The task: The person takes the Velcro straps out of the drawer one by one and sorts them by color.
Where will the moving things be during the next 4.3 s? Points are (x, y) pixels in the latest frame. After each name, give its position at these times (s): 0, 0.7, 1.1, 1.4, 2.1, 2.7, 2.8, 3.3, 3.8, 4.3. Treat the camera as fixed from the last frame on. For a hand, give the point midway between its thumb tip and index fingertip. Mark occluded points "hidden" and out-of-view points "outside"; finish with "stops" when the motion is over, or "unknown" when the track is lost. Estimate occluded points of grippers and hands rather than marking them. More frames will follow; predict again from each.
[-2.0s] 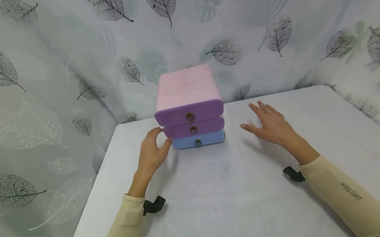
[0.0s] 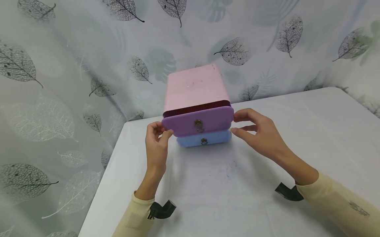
purple plastic drawer: (198, 119) (200, 134) (199, 138) stops
large red Velcro roll: hidden (213, 123) (213, 123) (213, 123) (213, 125) (212, 126) (212, 125) (212, 122) (222, 115) (243, 108)
left hand: (169, 128) (166, 145) (167, 149) (173, 149) (204, 169) (211, 178) stops
right hand: (234, 123) (239, 137) (241, 134) (234, 115) (212, 128) (211, 130) (211, 129) (210, 125) (220, 119) (240, 112)

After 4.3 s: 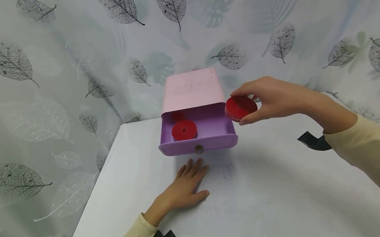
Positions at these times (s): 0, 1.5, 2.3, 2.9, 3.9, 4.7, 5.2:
large red Velcro roll: (241, 108) (267, 142) (258, 137) (253, 137) (251, 140) stops
left hand: (209, 179) (195, 146) stops
right hand: (238, 112) (266, 144) (257, 139) (251, 137) (215, 112) (193, 126) (187, 134)

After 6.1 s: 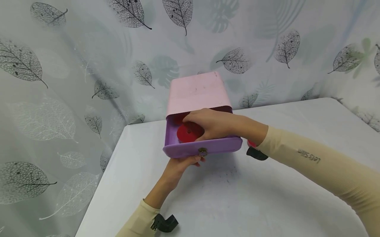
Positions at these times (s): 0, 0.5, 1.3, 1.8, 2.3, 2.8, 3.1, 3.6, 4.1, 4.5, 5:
large red Velcro roll: (189, 132) (192, 131) (198, 124) (201, 121) (208, 118) (216, 114) (224, 110) (237, 104) (249, 101) (261, 98) (268, 98)
right hand: (190, 135) (192, 133) (199, 127) (202, 125) (209, 121) (218, 116) (225, 114) (237, 108) (250, 104) (261, 100) (269, 100)

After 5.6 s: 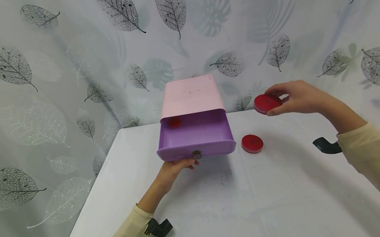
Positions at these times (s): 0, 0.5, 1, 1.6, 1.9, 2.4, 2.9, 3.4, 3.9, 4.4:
large red Velcro roll: (268, 104) (273, 108) (275, 114) (275, 125) (275, 129) (274, 135) (274, 139) (274, 141) (274, 144) (274, 144)
right hand: (269, 105) (273, 109) (275, 115) (276, 126) (275, 130) (274, 136) (274, 140) (273, 140) (255, 126) (226, 120)

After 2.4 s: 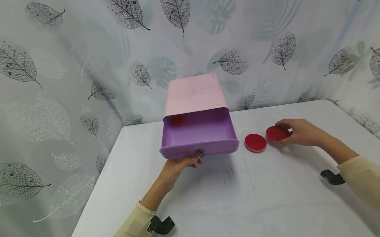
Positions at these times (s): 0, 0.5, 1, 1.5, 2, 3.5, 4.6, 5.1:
small red Velcro roll: (177, 120) (177, 120) (177, 120) (177, 120) (177, 120) (177, 120) (181, 128) (185, 132)
right hand: (278, 135) (278, 140) (277, 139) (259, 125) (230, 118) (182, 131) (184, 132) (186, 135)

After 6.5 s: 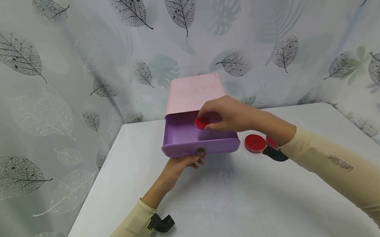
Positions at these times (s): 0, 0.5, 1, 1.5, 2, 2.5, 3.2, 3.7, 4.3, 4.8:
purple plastic drawer: (200, 141) (200, 141) (200, 140) (200, 138) (200, 129) (199, 122) (198, 119) (198, 117) stops
small red Velcro roll: (202, 122) (214, 120) (226, 117) (245, 114) (262, 112) (275, 112) (292, 121) (299, 127) (303, 137) (302, 138)
left hand: (201, 153) (201, 153) (201, 153) (201, 150) (201, 142) (202, 136) (202, 134) (201, 133) (202, 132) (200, 137)
right hand: (205, 126) (217, 123) (229, 121) (247, 118) (265, 116) (278, 116) (294, 123) (302, 130) (306, 139) (305, 140)

